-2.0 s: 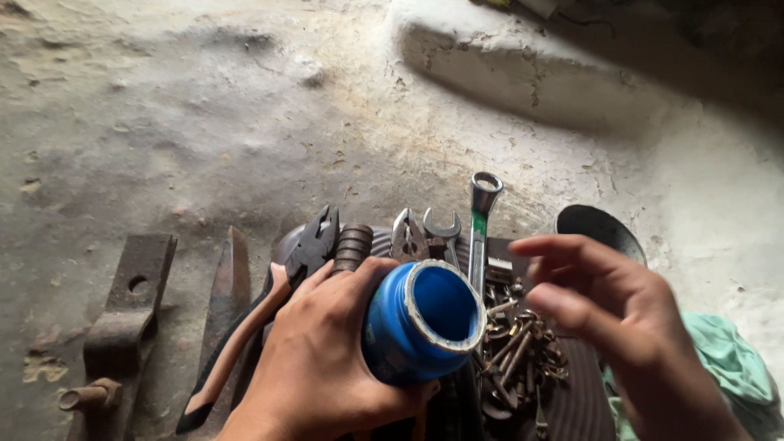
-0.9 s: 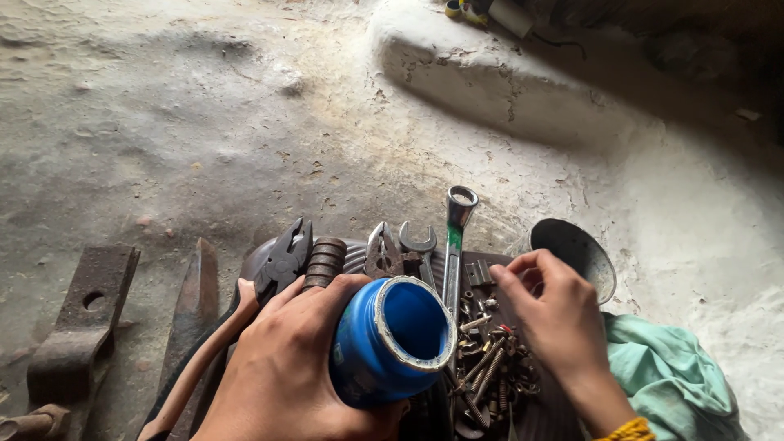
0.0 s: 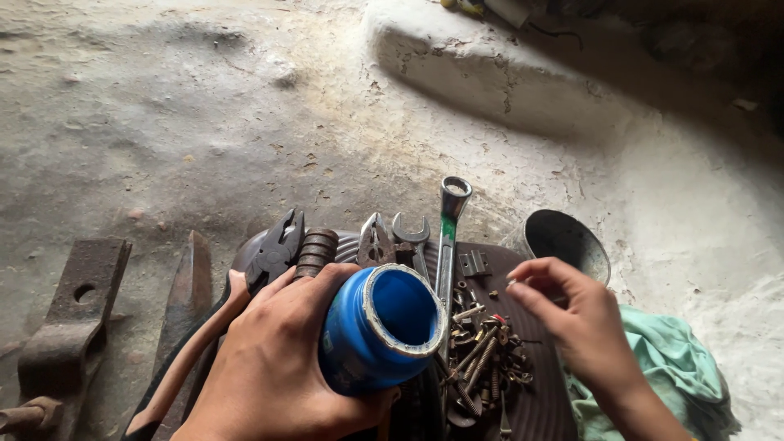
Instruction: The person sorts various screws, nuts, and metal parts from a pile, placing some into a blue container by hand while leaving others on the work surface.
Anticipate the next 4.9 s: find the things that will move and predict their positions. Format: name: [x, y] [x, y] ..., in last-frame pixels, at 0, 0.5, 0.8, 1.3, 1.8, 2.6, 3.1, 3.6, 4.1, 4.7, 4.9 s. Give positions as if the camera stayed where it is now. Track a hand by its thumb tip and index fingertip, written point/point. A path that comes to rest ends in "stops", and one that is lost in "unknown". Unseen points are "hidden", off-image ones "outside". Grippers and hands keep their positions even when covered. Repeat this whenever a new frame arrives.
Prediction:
right hand: [507, 289]/[506, 287] [448, 293]/[433, 275] [473, 296]/[463, 274] [471, 289]/[468, 280] [454, 299]/[461, 277] [473, 294]/[477, 284] [463, 293]/[467, 293] [456, 290]/[458, 288] [450, 290]/[463, 286] [455, 285]/[449, 274] [522, 280]/[519, 269]

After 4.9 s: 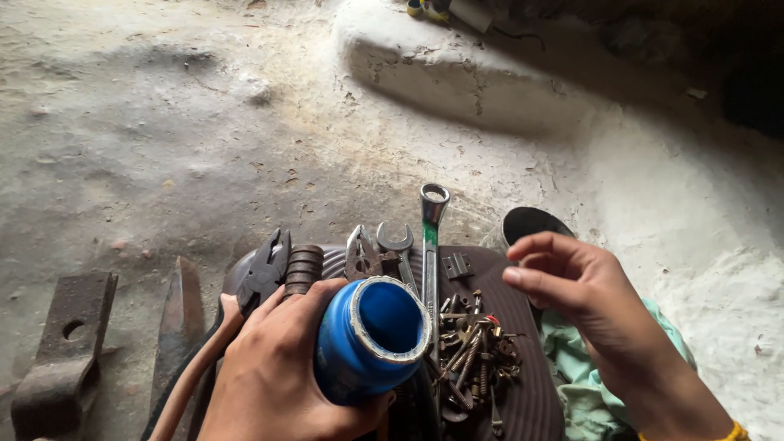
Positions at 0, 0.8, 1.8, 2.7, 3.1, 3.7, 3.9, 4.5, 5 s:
blue plastic jar: [371, 338] [368, 332] [369, 333] [367, 335] [366, 332] [362, 326] [362, 326] [361, 327] [369, 322]
left hand: [381, 388]/[353, 287] [383, 382]/[356, 285] [387, 383]/[354, 284] [381, 394]/[346, 281] [381, 390]/[343, 289] [386, 376]/[339, 286] [384, 377]/[337, 290] [380, 379]/[336, 285] [384, 377]/[342, 288]
right hand: [507, 278]/[504, 267] [486, 330]/[492, 324] [461, 343]/[471, 313] [458, 345]/[461, 321] [470, 347]/[463, 319] [457, 321]/[462, 312] [459, 314]/[465, 309] [458, 327]/[463, 318] [448, 286]/[433, 278]

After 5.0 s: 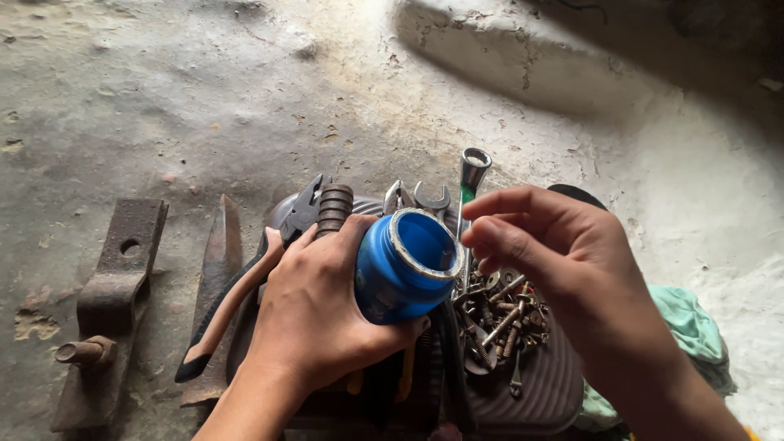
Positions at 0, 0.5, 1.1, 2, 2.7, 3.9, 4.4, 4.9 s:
right hand: [493, 233]/[477, 227] [465, 333]/[466, 296] [544, 249]/[547, 257] [476, 279]/[478, 265] [518, 234]/[511, 217] [517, 288]/[510, 279] [480, 320]/[490, 306] [577, 179]/[539, 175]

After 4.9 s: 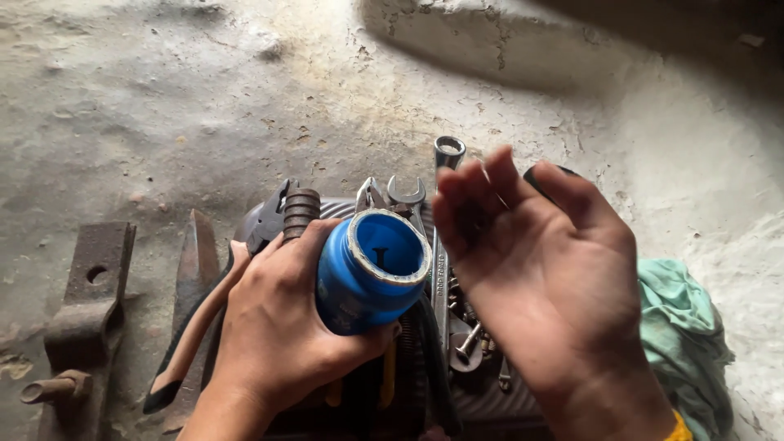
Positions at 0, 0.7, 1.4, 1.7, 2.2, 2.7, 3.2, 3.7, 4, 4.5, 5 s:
long silver screw: [470, 338] [470, 338] [478, 345] [493, 287] [403, 277] [411, 250] [406, 245] [428, 202] [417, 317] [445, 251] hidden
left hand: [390, 316]/[354, 227] [397, 322]/[358, 229] [404, 325]/[365, 224] [398, 328]/[360, 219] [389, 330]/[355, 221] [392, 328]/[357, 218] [391, 331]/[357, 222] [390, 332]/[356, 224] [397, 327]/[357, 224] [390, 330]/[355, 226] [389, 331]/[353, 227]
right hand: [542, 166]/[503, 165] [545, 277]/[533, 264] [496, 336]/[487, 319] [517, 294]/[512, 282] [462, 351]/[430, 264] [475, 321]/[435, 248] [472, 349]/[436, 258] [465, 333]/[456, 256] [478, 311]/[447, 288] [509, 300]/[494, 235] [530, 308]/[512, 236]

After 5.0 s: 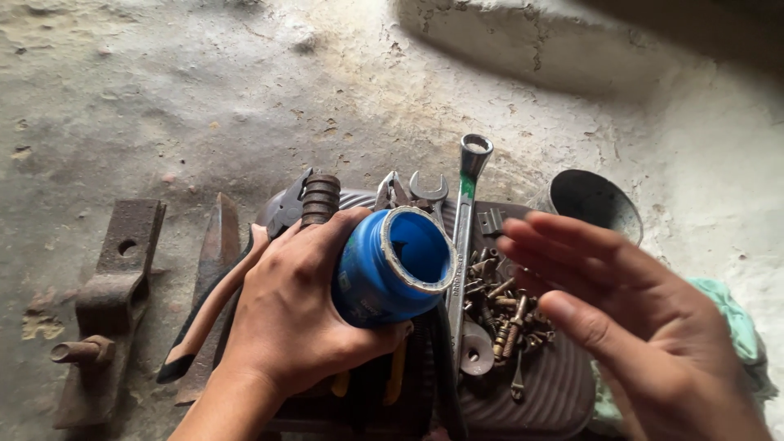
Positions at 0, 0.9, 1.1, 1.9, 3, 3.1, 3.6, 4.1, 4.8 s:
thick rusty bolt: [514, 325] [514, 325] [514, 325] [514, 325] [514, 325] [514, 325] [514, 325] [527, 315] [428, 255]
small key-shaped metal piece: [517, 377] [564, 334] hidden hidden hidden hidden hidden hidden hidden
right hand: [555, 311]/[540, 236] [561, 316]/[552, 291] [511, 337]/[508, 312] [538, 341]/[548, 283] [579, 274]/[568, 230] [582, 291]/[576, 256] [497, 366]/[522, 283] [516, 351]/[546, 279] [480, 223]/[444, 218]

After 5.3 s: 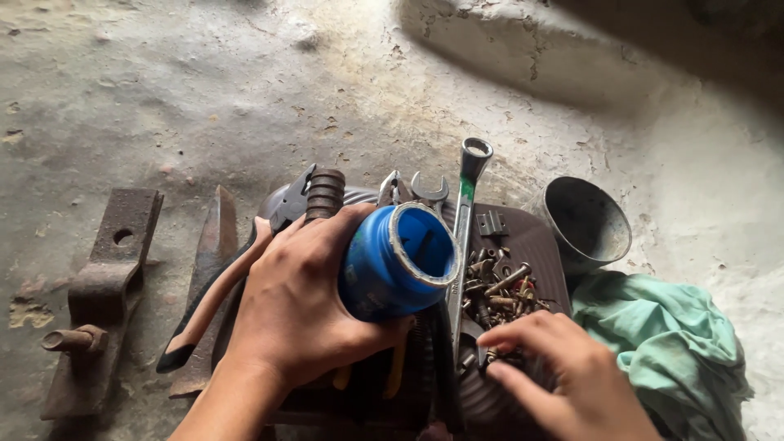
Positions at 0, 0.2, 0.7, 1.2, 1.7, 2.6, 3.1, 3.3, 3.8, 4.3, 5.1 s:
right hand: [498, 369]/[492, 339] [475, 377]/[473, 358] [494, 363]/[491, 343] [500, 235]/[508, 219] [467, 386]/[463, 318] [505, 237]/[481, 223] [523, 305]/[543, 257] [498, 377]/[511, 263] [539, 306]/[537, 275] [546, 346]/[546, 321] [512, 363]/[523, 355]

